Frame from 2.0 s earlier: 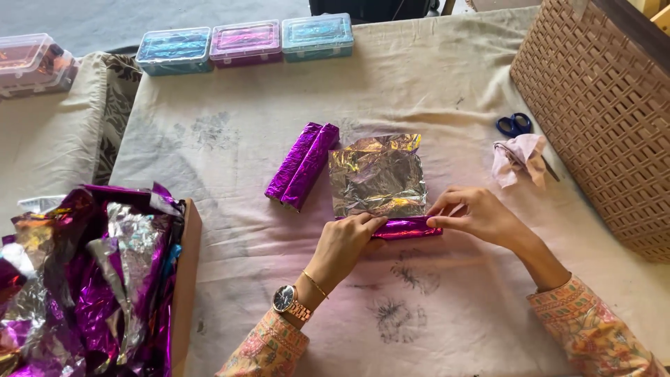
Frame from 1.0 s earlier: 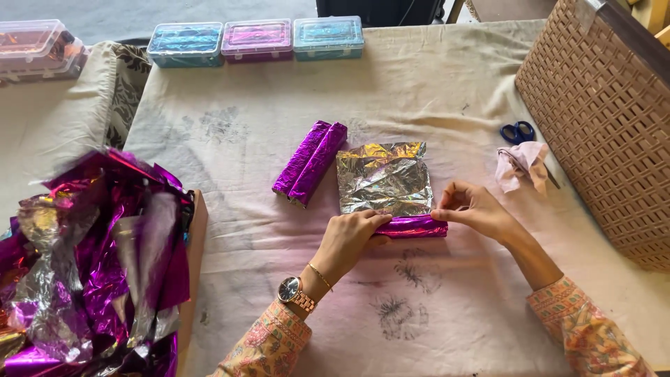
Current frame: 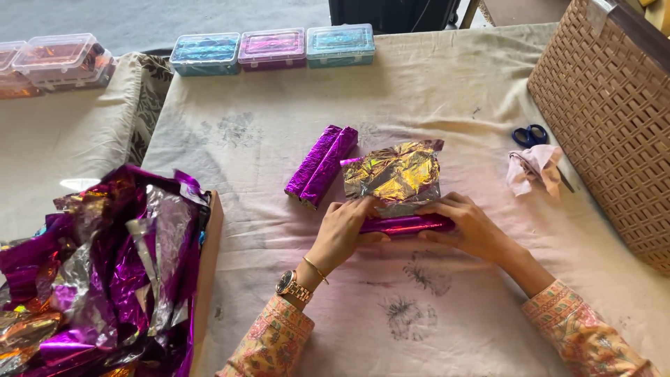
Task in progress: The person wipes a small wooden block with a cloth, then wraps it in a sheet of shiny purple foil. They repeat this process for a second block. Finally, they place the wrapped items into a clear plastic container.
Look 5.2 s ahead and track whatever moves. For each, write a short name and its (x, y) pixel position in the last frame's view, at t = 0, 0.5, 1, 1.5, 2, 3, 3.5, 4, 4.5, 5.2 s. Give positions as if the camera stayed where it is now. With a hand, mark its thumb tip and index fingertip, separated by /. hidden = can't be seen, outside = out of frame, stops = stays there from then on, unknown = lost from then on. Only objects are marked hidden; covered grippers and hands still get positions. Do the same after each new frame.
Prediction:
purple foil-wrapped block: (406, 224) (406, 218) (405, 214) (400, 211) (399, 211) (397, 209) (395, 206) (398, 207) stops
left hand: (390, 237)/(382, 207) (384, 226)/(378, 208) (382, 218)/(371, 208) (378, 222)/(365, 197) (374, 225)/(361, 205) (369, 213)/(354, 207) (366, 204)/(351, 199) (386, 218)/(368, 175) (384, 213)/(381, 204) (386, 214)/(384, 206)
right hand: (424, 236)/(418, 211) (428, 228)/(424, 202) (430, 223)/(427, 200) (432, 217)/(431, 200) (432, 211)/(436, 198) (435, 210)/(432, 190) (434, 217)/(433, 194) (432, 219)/(431, 196) (431, 216)/(431, 193) (437, 208)/(433, 197)

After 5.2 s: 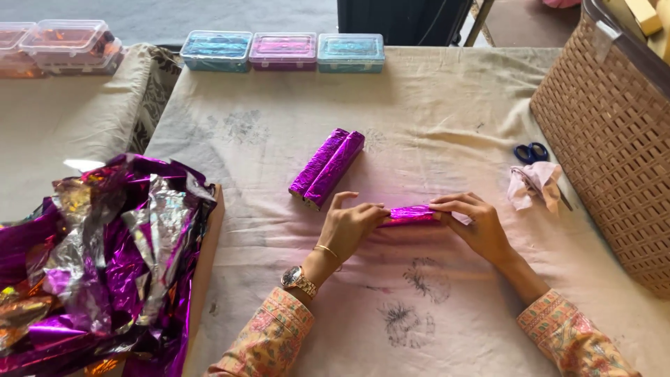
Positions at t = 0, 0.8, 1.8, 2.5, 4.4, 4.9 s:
purple foil-wrapped block: (403, 216) (367, 173) (356, 166) (349, 174) stops
clear plastic container with hinged lid: hidden hidden hidden hidden outside (199, 269)
left hand: (387, 220)/(386, 212) (364, 192)/(349, 183) (349, 183)/(337, 178) (367, 179)/(335, 149) outside (254, 292)/(261, 275)
right hand: (437, 218)/(434, 206) (441, 217)/(441, 197) (457, 206)/(463, 185) (518, 201)/(528, 174) unknown

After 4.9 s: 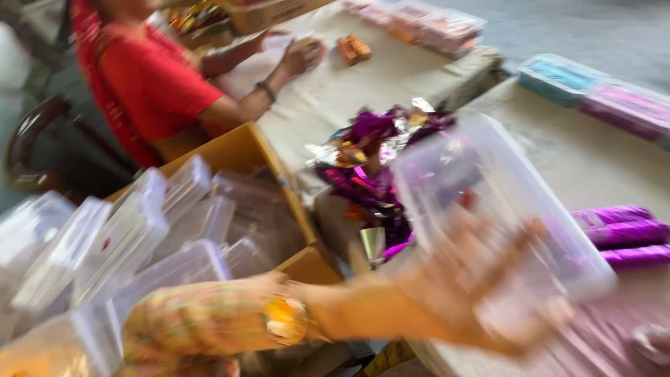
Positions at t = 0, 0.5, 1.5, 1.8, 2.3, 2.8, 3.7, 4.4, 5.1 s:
clear plastic container with hinged lid: (500, 215) outside outside outside outside outside outside outside outside
left hand: (513, 258)/(555, 247) outside outside outside outside outside outside outside (647, 375)/outside

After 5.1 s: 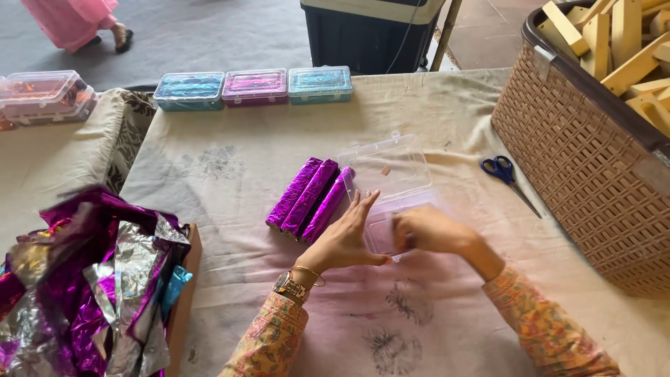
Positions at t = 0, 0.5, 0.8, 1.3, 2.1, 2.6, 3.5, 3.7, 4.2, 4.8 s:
pale pink cloth: (401, 236) (396, 207) (397, 208) (399, 209) (394, 235) (416, 226) stops
right hand: (408, 249)/(401, 248) (398, 219)/(390, 216) (400, 219)/(393, 217) (400, 220)/(395, 219) (399, 248)/(389, 246) (427, 233)/(421, 240) stops

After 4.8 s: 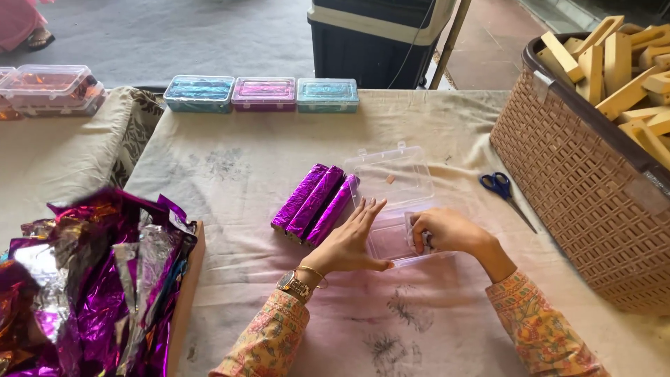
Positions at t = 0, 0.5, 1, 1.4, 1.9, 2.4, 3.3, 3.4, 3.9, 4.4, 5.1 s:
pale pink cloth: (418, 234) (417, 236) (416, 236) (380, 230) (379, 231) (382, 223) (411, 221) (424, 219) (389, 224) (376, 234) (378, 230)
right hand: (429, 245)/(420, 250) (429, 245)/(420, 251) (429, 247)/(420, 252) (382, 250)/(371, 239) (380, 244)/(374, 242) (387, 233)/(381, 227) (419, 223)/(417, 222) (422, 226)/(424, 224) (396, 224)/(393, 222) (378, 241)/(368, 236) (379, 239)/(371, 232)

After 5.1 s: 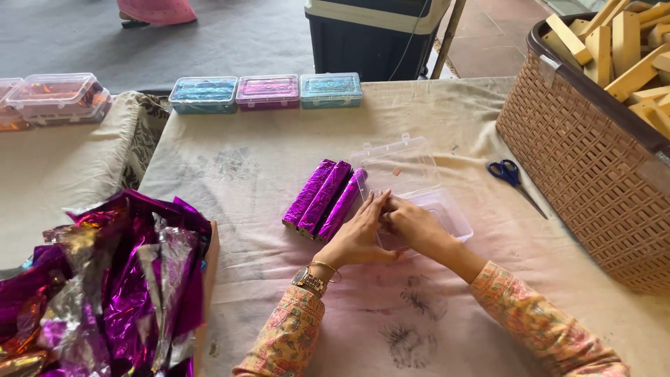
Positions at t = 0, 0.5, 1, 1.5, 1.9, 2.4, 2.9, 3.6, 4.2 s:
purple foil-wrapped block: (309, 193) (309, 193) (309, 193) (309, 193) (309, 193) (309, 193) (309, 188) (315, 193) (311, 172)
pale pink cloth: (387, 220) (434, 234) (395, 213) (504, 187) (535, 219) stops
clear plastic container with hinged lid: (417, 208) (416, 211) (414, 208) (416, 216) (412, 218) (403, 216) (401, 209) (406, 212) (408, 214)
left hand: (401, 257)/(387, 189) (402, 260)/(385, 188) (399, 258)/(384, 190) (398, 260)/(383, 193) (398, 261)/(385, 194) (337, 172)/(340, 168) (311, 186)/(298, 190) (317, 190)/(292, 182) (309, 169)/(281, 166)
right hand: (389, 229)/(381, 222) (439, 232)/(436, 228) (403, 217)/(393, 212) (497, 187)/(499, 175) (446, 253)/(429, 186) (427, 267)/(401, 197) (428, 261)/(404, 194) stops

